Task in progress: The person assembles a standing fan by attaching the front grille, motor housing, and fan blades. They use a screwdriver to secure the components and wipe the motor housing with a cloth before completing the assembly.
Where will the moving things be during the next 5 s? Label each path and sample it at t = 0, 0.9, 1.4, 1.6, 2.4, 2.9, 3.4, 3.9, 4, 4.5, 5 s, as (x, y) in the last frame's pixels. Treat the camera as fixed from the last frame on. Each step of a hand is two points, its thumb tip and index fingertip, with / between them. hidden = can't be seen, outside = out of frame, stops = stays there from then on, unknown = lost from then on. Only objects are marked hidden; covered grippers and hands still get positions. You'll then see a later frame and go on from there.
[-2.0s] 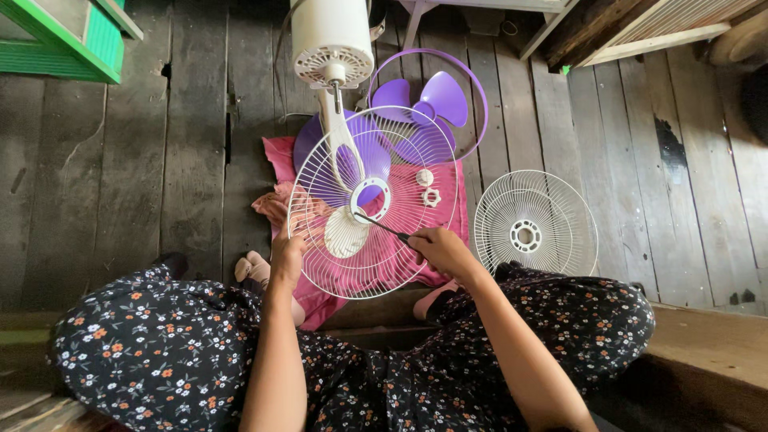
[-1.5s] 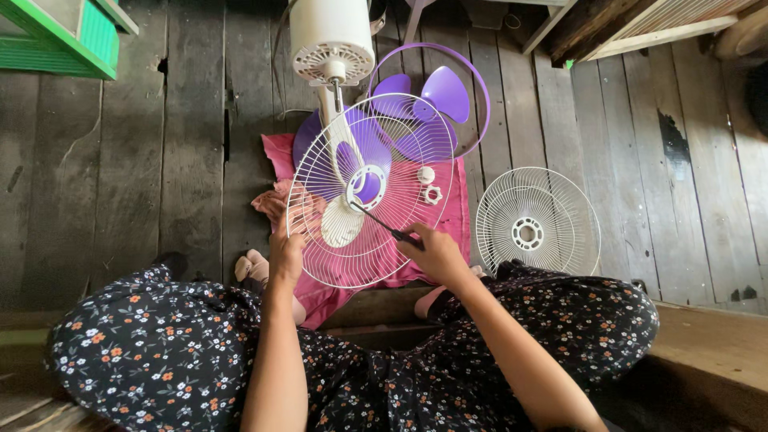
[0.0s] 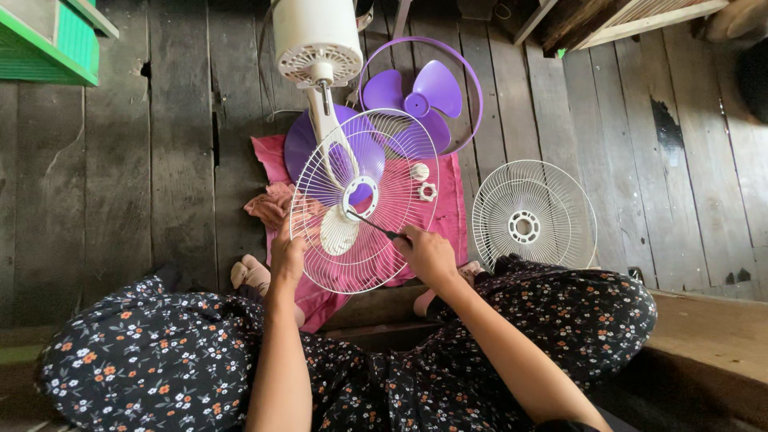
white wire fan grille: (361, 198) (360, 197) (361, 199) (362, 198) (359, 199) (358, 202) (356, 202) (352, 209) (354, 212) (370, 209) (482, 133)
black-handled screwdriver: (384, 230) (381, 233) (383, 232) (385, 234) (379, 233) (381, 234) (393, 234) (399, 225) (404, 221) (459, 227) (524, 212)
round white grille cap: (340, 230) (338, 230) (339, 232) (341, 231) (340, 233) (320, 235) (321, 235) (321, 235) (320, 235) (319, 234) (341, 225)
left hand: (300, 240)/(302, 205) (298, 241)/(300, 209) (299, 240)/(301, 208) (301, 241)/(300, 209) (303, 238)/(302, 214) (303, 236)/(306, 214) (304, 236)/(306, 215) (300, 237)/(304, 220) (295, 242)/(303, 221) (295, 238)/(306, 221) (341, 215)/(343, 215)
right hand: (398, 241)/(403, 239) (395, 245)/(400, 238) (399, 240)/(402, 232) (398, 248)/(406, 228) (394, 238)/(396, 239) (398, 241)/(396, 241) (408, 240)/(407, 239) (409, 242)/(408, 238) (413, 242)/(414, 235) (444, 233)/(450, 236) (526, 195)/(530, 196)

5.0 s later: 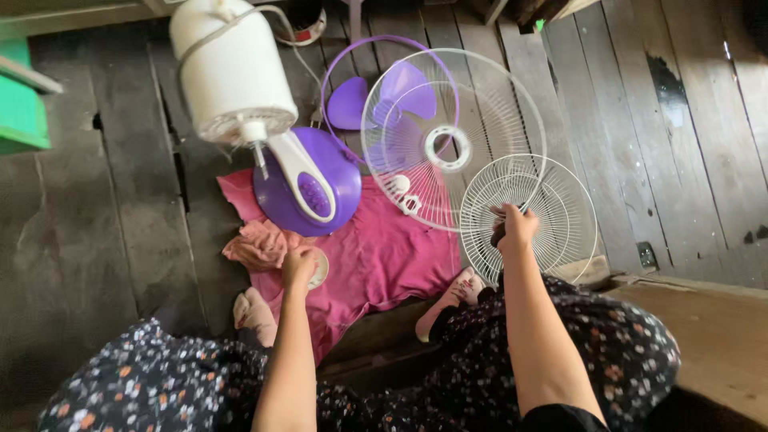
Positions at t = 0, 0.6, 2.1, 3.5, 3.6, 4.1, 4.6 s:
white wire fan grille: (448, 146) (486, 118) (495, 107) (490, 103) stops
black-handled screwdriver: (504, 226) (528, 192) (516, 181) (436, 216) (408, 229) (373, 245) (382, 256)
round white grille cap: (312, 266) (296, 269) (304, 271) (427, 197) stops
left hand: (313, 251)/(315, 249) (326, 237)/(324, 242) (332, 276)/(325, 264) (401, 203)/(400, 197) (385, 210)/(386, 205) (339, 254)/(340, 250) (342, 257)/(343, 252)
right hand: (505, 206)/(509, 207) (530, 169)/(532, 171) (528, 148)/(526, 157) (434, 204)/(435, 202) (407, 219)/(412, 217) (388, 264)/(386, 246) (470, 261)/(450, 268)

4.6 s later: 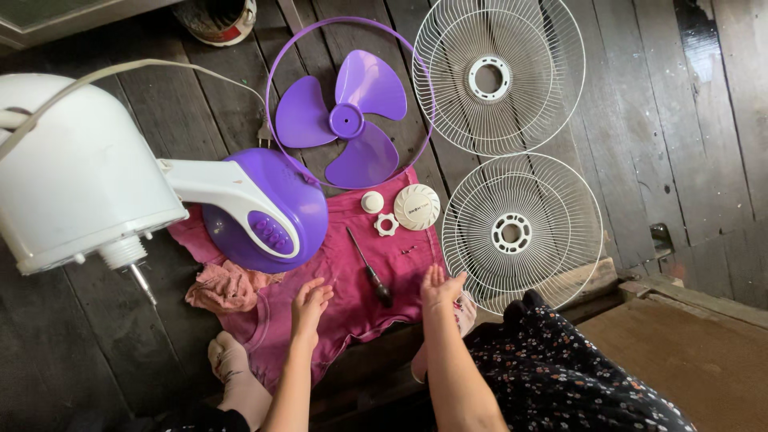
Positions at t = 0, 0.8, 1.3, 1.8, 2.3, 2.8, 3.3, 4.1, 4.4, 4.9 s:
white wire fan grille: (511, 233) (506, 204) (327, 241) (348, 262) (356, 255) (358, 293) (329, 315) (330, 342) (312, 337) (331, 324)
salmon-pink rag: (226, 287) (226, 287) (226, 287) (226, 287) (210, 297) (321, 304) (348, 335) (378, 240) (314, 373) (238, 305)
left hand: (320, 290)/(323, 281) (296, 307)/(300, 296) (247, 317)/(251, 298) (295, 315)/(302, 298) (300, 318)/(302, 296) (282, 337)/(278, 302) (248, 385)/(228, 346) (238, 423)/(221, 371) (228, 417)/(210, 372) (242, 407)/(227, 364)
right hand: (468, 273)/(446, 276) (450, 274)/(460, 267) (412, 284)/(409, 270) (242, 318)/(235, 308) (208, 332)/(190, 318) (358, 294)/(354, 301) (359, 365)/(348, 361) (390, 310)/(374, 269) (322, 418)/(301, 411) (250, 398)/(238, 394)

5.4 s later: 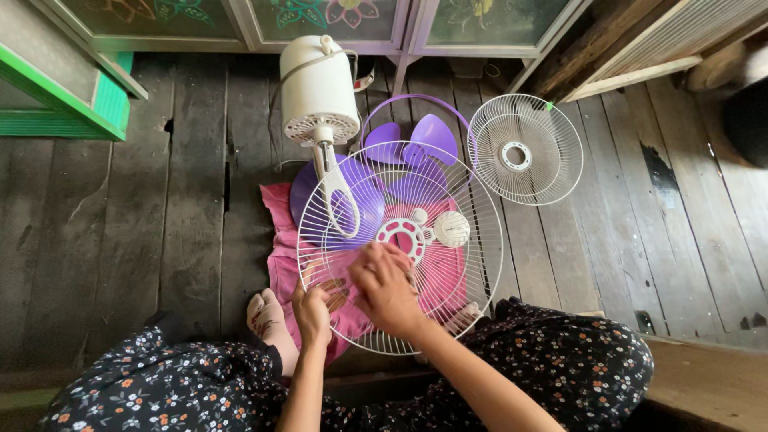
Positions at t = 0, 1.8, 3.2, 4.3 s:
white wire fan grille: (401, 244) (409, 254) (404, 290) (418, 267)
salmon-pink rag: (391, 266) (438, 289) (439, 222) (498, 282)
left hand: (323, 295)/(316, 262) (303, 265)/(318, 279) (305, 269)/(317, 291) (442, 349)/(422, 336)
right hand: (359, 297)/(349, 267) (405, 280)/(398, 269) (434, 216)/(439, 202) (505, 237)/(498, 235)

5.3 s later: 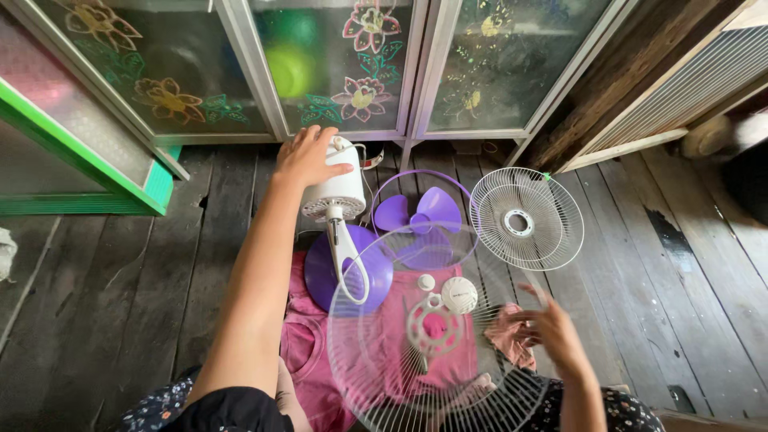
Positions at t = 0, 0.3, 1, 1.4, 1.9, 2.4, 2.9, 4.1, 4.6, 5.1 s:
white wire fan grille: (434, 326) (369, 365) (355, 352) (360, 357) (360, 356) (356, 343) (353, 343) stops
salmon-pink rag: (511, 337) (511, 337) (511, 337) (511, 337) (511, 337) (511, 337) (508, 337) (521, 262) (306, 195) (317, 199)
white and purple fan body: (334, 210) (330, 215) (335, 212) (335, 208) (321, 200) (321, 200) (321, 200) (321, 200) (321, 200) (329, 203)
left hand: (350, 171)/(333, 128) (346, 164)/(331, 137) (344, 156)/(324, 144) (339, 149)/(321, 142) (287, 149)/(271, 133) (317, 337)/(310, 315) (333, 324)/(331, 308) (428, 266)/(432, 258) (312, 163)/(317, 156) (307, 151)/(316, 152)
right hand: (532, 314)/(525, 285) (413, 309)/(398, 290) (365, 285)/(337, 273) (371, 291)/(343, 282) (399, 305)/(372, 284) (393, 298)/(375, 281) (467, 309)/(472, 293) (513, 269)/(508, 272) (350, 172)/(354, 148) (335, 168)/(339, 159)

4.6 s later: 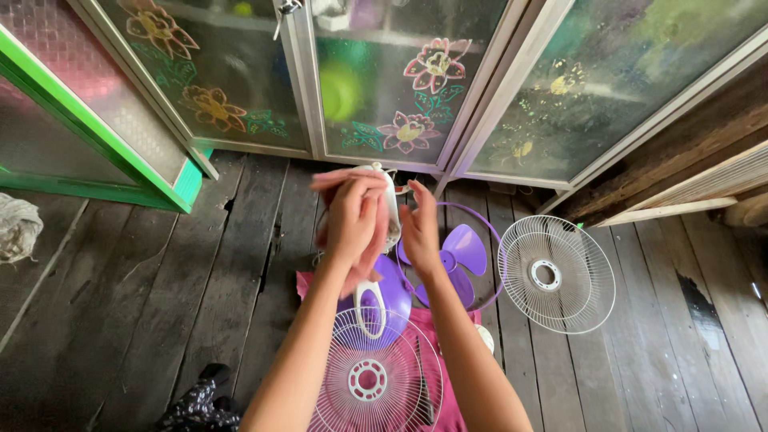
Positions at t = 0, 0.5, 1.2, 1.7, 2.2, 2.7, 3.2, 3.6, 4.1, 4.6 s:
salmon-pink rag: (354, 222) (354, 218) (328, 204) (350, 193) (339, 214) (352, 182) (370, 201) (408, 224) (397, 241) (370, 210)
white and purple fan body: (374, 240) (373, 231) (365, 229) (362, 226) (367, 235) (365, 232) (366, 246) (372, 229) (375, 233) (372, 243)
white power cord: hidden hidden (375, 186) (379, 182) (374, 142) (456, 197) stops
left hand: (373, 197)/(377, 190) (356, 173)/(363, 173) (329, 204)/(329, 190) (354, 188)/(362, 175) (352, 178)/(361, 168) (332, 166)/(343, 161) (353, 191)/(355, 173) (361, 188)/(358, 167) (362, 187)/(360, 170) (362, 180)/(366, 167)
right hand: (404, 207)/(412, 184) (387, 199)/(391, 189) (391, 196)/(400, 174) (390, 194)/(390, 175) (399, 165)/(400, 163) (386, 192)/(396, 155) (382, 189)/(382, 170) (395, 219)/(393, 197) (390, 251)/(390, 236) (359, 249)/(351, 218)

